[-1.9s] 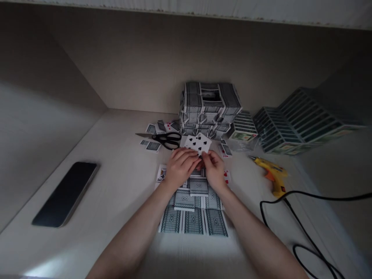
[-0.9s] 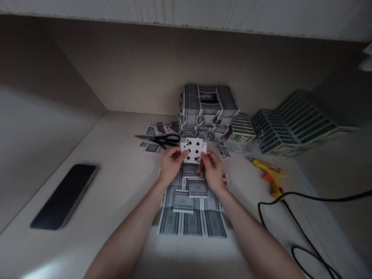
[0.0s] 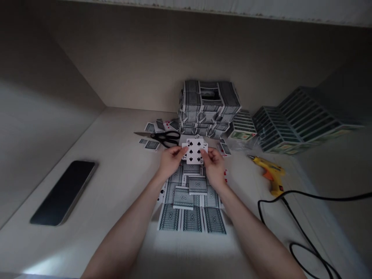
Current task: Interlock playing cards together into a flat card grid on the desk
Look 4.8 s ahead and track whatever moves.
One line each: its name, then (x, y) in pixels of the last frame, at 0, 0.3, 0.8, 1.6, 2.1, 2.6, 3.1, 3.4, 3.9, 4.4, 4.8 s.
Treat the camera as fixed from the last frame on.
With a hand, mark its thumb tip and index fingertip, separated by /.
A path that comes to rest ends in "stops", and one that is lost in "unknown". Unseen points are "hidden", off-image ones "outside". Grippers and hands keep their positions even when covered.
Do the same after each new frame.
left hand: (189, 148)/(188, 153) (187, 148)/(187, 153) (188, 148)/(187, 153) (186, 151)/(186, 152) (191, 153)/(191, 148) (194, 154)/(190, 152) (194, 154)/(188, 154) (192, 152)/(185, 159) (186, 149)/(184, 159) (187, 149)/(184, 161) (188, 149)/(182, 164)
right hand: (203, 150)/(202, 150) (201, 151)/(199, 152) (199, 152)/(198, 152) (200, 152)/(199, 152) (201, 151)/(202, 153) (200, 153)/(200, 154) (198, 155)/(200, 155) (197, 155)/(199, 157) (193, 157)/(194, 159) stops

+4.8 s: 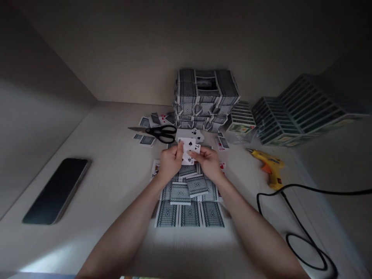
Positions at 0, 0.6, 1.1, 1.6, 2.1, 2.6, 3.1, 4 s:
pair of spade playing cards: (188, 151) (191, 147) (189, 144) (194, 145) (197, 148) (195, 150) (195, 150) (196, 146)
left hand: (184, 144)/(178, 159) (186, 144)/(182, 156) (184, 145)/(185, 148) (189, 153)/(185, 160) (192, 157)/(191, 162) (193, 159)/(193, 163) (192, 159)/(193, 162) (190, 154)/(188, 162)
right hand: (189, 153)/(190, 154) (193, 148)/(193, 147) (198, 146)/(195, 144) (199, 149)/(197, 149) (199, 149)/(200, 144) (200, 150)/(199, 149) (203, 150)/(200, 142) (203, 148)/(201, 143)

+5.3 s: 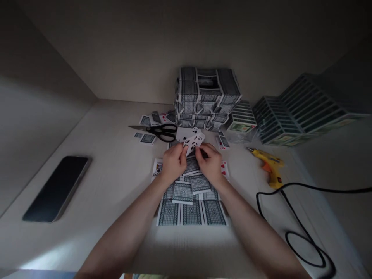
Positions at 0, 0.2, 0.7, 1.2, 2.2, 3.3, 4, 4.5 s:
pair of spade playing cards: (193, 143) (193, 144) (197, 147) (196, 143) (192, 150) stops
left hand: (186, 148)/(184, 157) (186, 149)/(184, 156) (195, 156)/(197, 152) (194, 154)/(191, 159) (193, 150)/(187, 158) (186, 145)/(189, 137) stops
right hand: (198, 149)/(194, 149) (198, 148)/(195, 148) (200, 149)/(198, 152) (200, 148)/(199, 147) (200, 146)/(200, 155) (198, 146)/(197, 146) stops

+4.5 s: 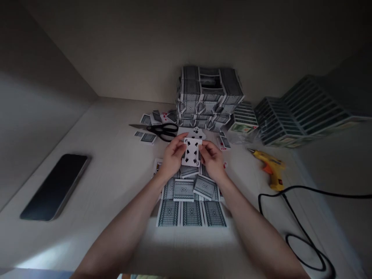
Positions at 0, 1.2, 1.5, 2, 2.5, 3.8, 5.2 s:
pair of spade playing cards: (192, 152) (191, 155) (191, 157) (192, 161) (191, 156) (187, 162) (194, 149)
left hand: (188, 146)/(189, 137) (186, 147)/(185, 146) (185, 147)/(186, 147) (184, 150)/(190, 152) (190, 147)/(190, 143) (191, 145)/(185, 156) (192, 149)/(191, 146)
right hand: (199, 146)/(197, 145) (198, 148)/(197, 147) (198, 149)/(196, 149) (201, 151)/(196, 149) (197, 146)/(196, 151) (190, 154)/(194, 159) (200, 145)/(198, 144)

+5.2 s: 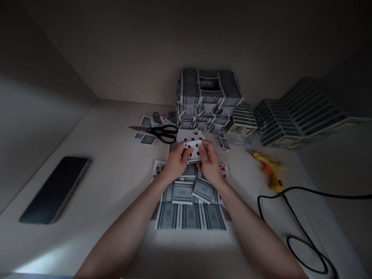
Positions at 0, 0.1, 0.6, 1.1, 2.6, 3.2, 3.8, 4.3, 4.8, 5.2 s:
pair of spade playing cards: (194, 150) (194, 150) (190, 150) (188, 153) (187, 161) (190, 159) (186, 156) (186, 159) stops
left hand: (191, 150)/(191, 148) (192, 149)/(190, 144) (185, 146)/(186, 146) (181, 148)/(183, 150) (182, 150)/(186, 154) (186, 146)/(187, 154) (190, 148)/(188, 152) (189, 146)/(189, 151) (190, 152)/(189, 154) (189, 152)/(190, 153)
right hand: (200, 146)/(198, 145) (200, 146)/(199, 145) (196, 147)/(198, 148) (194, 150)/(194, 148) (195, 148)/(188, 154) (192, 150)/(188, 157) (190, 153)/(187, 155) stops

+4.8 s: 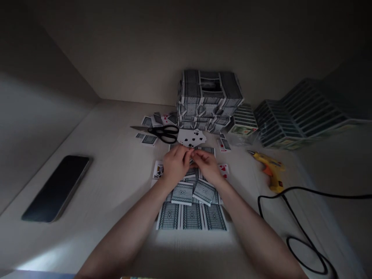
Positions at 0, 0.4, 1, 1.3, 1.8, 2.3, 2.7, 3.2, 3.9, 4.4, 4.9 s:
pair of spade playing cards: (191, 159) (190, 159) (186, 157) (185, 153) (192, 153) (193, 156) (192, 152) (192, 154) (190, 154) (190, 151) (187, 147)
left hand: (191, 151)/(190, 154) (190, 152)/(191, 152) (184, 144)/(186, 148) (178, 140)/(187, 145) (188, 145)/(185, 155) (190, 146)/(185, 161) (188, 144)/(185, 155) (190, 145)/(183, 156) (187, 144)/(184, 160) (186, 143)/(185, 154) (186, 146)/(186, 140)
right hand: (191, 154)/(189, 158) (191, 154)/(188, 156) (190, 157)/(188, 154) (192, 152)/(191, 152) (197, 146)/(194, 156) (199, 148)/(197, 161) (198, 148)/(199, 151) (197, 147)/(197, 159) (194, 149)/(197, 159) (195, 147)/(197, 156) (193, 149)/(196, 146)

